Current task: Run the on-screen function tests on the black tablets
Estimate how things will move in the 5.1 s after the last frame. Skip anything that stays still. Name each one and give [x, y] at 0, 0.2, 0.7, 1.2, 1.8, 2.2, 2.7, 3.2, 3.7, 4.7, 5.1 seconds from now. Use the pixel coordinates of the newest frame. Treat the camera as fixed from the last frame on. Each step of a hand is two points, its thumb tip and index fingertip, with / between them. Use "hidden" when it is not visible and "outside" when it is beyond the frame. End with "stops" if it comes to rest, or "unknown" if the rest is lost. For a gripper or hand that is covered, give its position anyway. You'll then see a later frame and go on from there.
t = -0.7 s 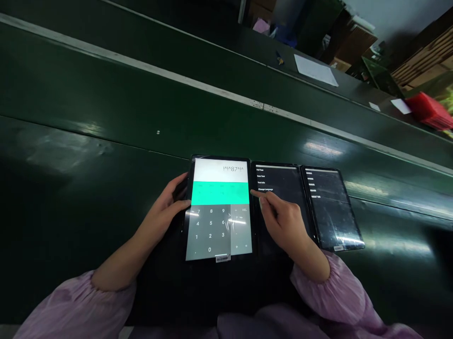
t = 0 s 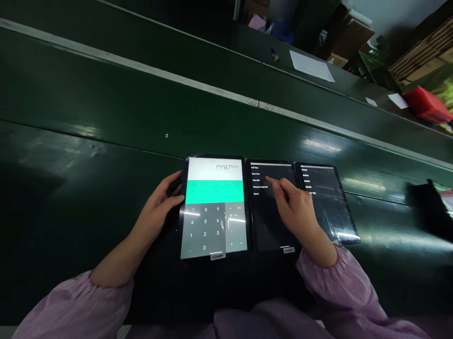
left hand: [187, 190]/[185, 171] [187, 188]/[185, 170] [192, 175]/[188, 162] [194, 170]/[188, 153] unknown
right hand: [274, 182]/[270, 195] [274, 183]/[269, 194] [331, 185]/[316, 192] [355, 198]/[348, 205] [360, 214]/[350, 218] [320, 237]/[323, 255] [270, 245]/[272, 257] [296, 217]/[288, 230] [279, 188]/[274, 197] [334, 190]/[318, 194] [337, 189]/[319, 192]

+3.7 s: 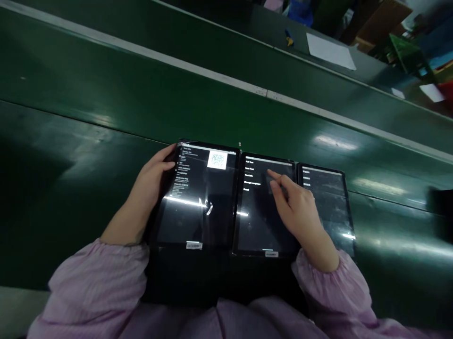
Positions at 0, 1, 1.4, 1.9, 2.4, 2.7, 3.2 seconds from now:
left hand: [178, 160]/[178, 144] [186, 154]/[184, 139] [184, 155]/[184, 141] [184, 157]/[183, 144] [185, 161]/[184, 145] [182, 167]/[184, 145] [185, 164]/[183, 142]
right hand: [271, 181]/[267, 190] [335, 188]/[318, 192] [338, 186]/[319, 189] [337, 199]/[319, 205] [324, 199]/[311, 209] [291, 199]/[275, 193] [306, 201]/[289, 203]

